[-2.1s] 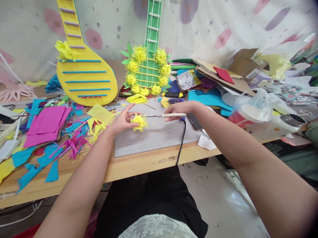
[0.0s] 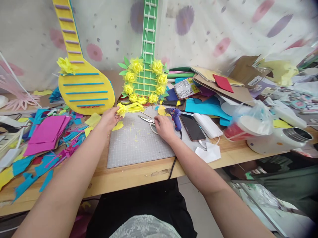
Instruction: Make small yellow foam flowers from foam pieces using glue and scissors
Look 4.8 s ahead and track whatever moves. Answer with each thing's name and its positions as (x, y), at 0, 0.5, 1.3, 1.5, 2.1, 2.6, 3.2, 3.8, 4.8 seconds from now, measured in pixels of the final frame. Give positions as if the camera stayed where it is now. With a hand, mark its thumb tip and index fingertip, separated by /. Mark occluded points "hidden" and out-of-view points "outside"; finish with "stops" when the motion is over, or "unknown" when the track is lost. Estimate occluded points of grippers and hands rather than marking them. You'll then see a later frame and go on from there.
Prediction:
yellow foam flower: (122, 110) (143, 116) (152, 111) (147, 110) (135, 111) (126, 112) (121, 115) hidden (116, 107)
left hand: (119, 107)/(119, 106) (144, 117)/(138, 111) (146, 146)/(151, 136) (129, 149)/(136, 139) (135, 139)/(138, 130) (111, 118)/(111, 110) (124, 112)/(119, 109) unknown
right hand: (156, 121)/(154, 121) (141, 121)/(149, 106) (149, 109)/(157, 101) (144, 108)/(152, 100) unknown

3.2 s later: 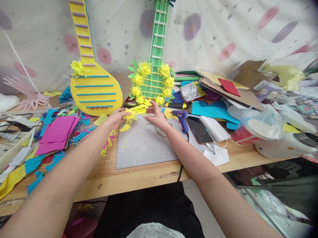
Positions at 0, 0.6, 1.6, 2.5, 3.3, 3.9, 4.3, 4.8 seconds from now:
yellow foam flower: (130, 116) hidden (125, 108) (124, 115) (128, 117) stops
small yellow foam piece: (125, 128) (125, 128) (125, 128) (125, 128) (125, 128) (130, 126) (145, 125) (144, 128)
right hand: (144, 117)/(148, 101) (157, 118)/(158, 111) (130, 127)/(132, 123) (131, 124)/(130, 123) (156, 120)/(156, 118) (158, 119)/(156, 116) (147, 127)/(143, 121) (148, 130)/(144, 122)

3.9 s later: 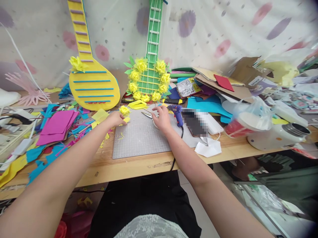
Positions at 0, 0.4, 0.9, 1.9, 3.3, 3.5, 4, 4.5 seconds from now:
small yellow foam piece: (127, 120) (141, 119) (140, 122) (140, 120) (137, 117) stops
left hand: (127, 125)/(124, 121) (139, 122)/(139, 118) (138, 124)/(139, 114) (138, 122)/(139, 114) (139, 117)/(139, 114) (139, 117)/(138, 114) (139, 115)/(138, 114) (139, 116)/(136, 117)
right hand: (153, 113)/(152, 111) (143, 121)/(139, 115) (144, 124)/(141, 117) (143, 122)/(140, 115) (140, 121)/(141, 118) (139, 121)/(140, 118) (140, 119)/(142, 117) (140, 117)/(141, 114)

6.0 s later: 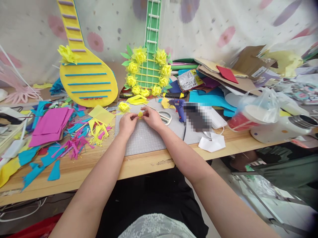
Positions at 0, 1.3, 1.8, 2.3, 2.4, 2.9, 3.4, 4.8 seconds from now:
white-handled scissors: (163, 116) (163, 116) (163, 116) (153, 115) (153, 115) (140, 113) (134, 115) (143, 115)
small yellow foam piece: (140, 114) (140, 112) (139, 112) (133, 110) (132, 110) (130, 109) (131, 109) (135, 112)
left hand: (138, 117)/(138, 116) (139, 116)/(139, 115) (141, 114)/(138, 114) (133, 109)/(132, 110) (132, 109)/(132, 110) (130, 107)/(130, 109) (130, 108)/(130, 107) (134, 109)/(133, 108)
right hand: (143, 117)/(140, 111) (141, 117)/(141, 110) (140, 115)/(141, 110) (159, 119)/(161, 115) (159, 118)/(162, 117) (143, 121)/(149, 117) (137, 124)/(146, 120) (144, 123)/(153, 120)

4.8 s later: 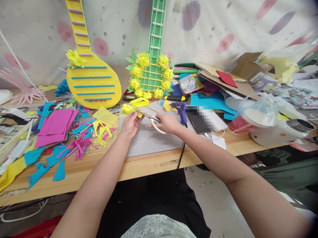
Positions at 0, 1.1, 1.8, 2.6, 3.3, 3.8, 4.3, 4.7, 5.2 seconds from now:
white-handled scissors: (150, 117) (151, 117) (151, 117) (155, 108) (151, 109) (154, 114) (155, 118) stops
left hand: (138, 112)/(137, 110) (142, 113)/(141, 113) (142, 113)/(141, 113) (143, 113)/(140, 115) (142, 114)/(139, 115) (142, 113)/(138, 114) (144, 114)/(141, 114) stops
right hand: (148, 125)/(156, 122) (149, 125)/(157, 123) (150, 124)/(158, 123) (145, 116)/(151, 117) (140, 117)/(148, 114) (150, 122)/(157, 118) (153, 129)/(159, 123) (152, 127)/(160, 123) (154, 126)/(162, 123)

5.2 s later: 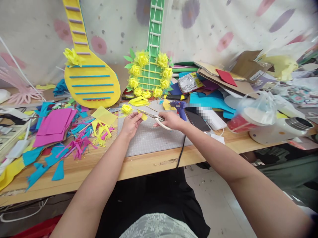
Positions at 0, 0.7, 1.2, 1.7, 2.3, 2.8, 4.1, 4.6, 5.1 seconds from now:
white-handled scissors: (154, 116) (154, 116) (158, 114) (151, 108) (148, 113) (149, 113) (151, 110) (149, 117) (149, 117)
small yellow foam piece: (144, 116) (144, 117) (144, 117) (142, 115) (142, 118) (142, 120) (140, 114) stops
left hand: (143, 114)/(140, 113) (143, 114)/(141, 114) (143, 114)/(141, 114) (141, 113)/(138, 114) (141, 122)/(143, 112) (143, 121)/(142, 119) (141, 112)/(139, 113) (138, 110)/(136, 111) (138, 111)/(137, 110)
right hand: (153, 125)/(161, 122) (153, 125)/(161, 122) (153, 122)/(162, 120) (140, 118)/(148, 114) (142, 118)/(143, 117) (143, 115)/(143, 116) (145, 118)/(152, 116) (145, 127)/(153, 122) (145, 126)/(153, 123)

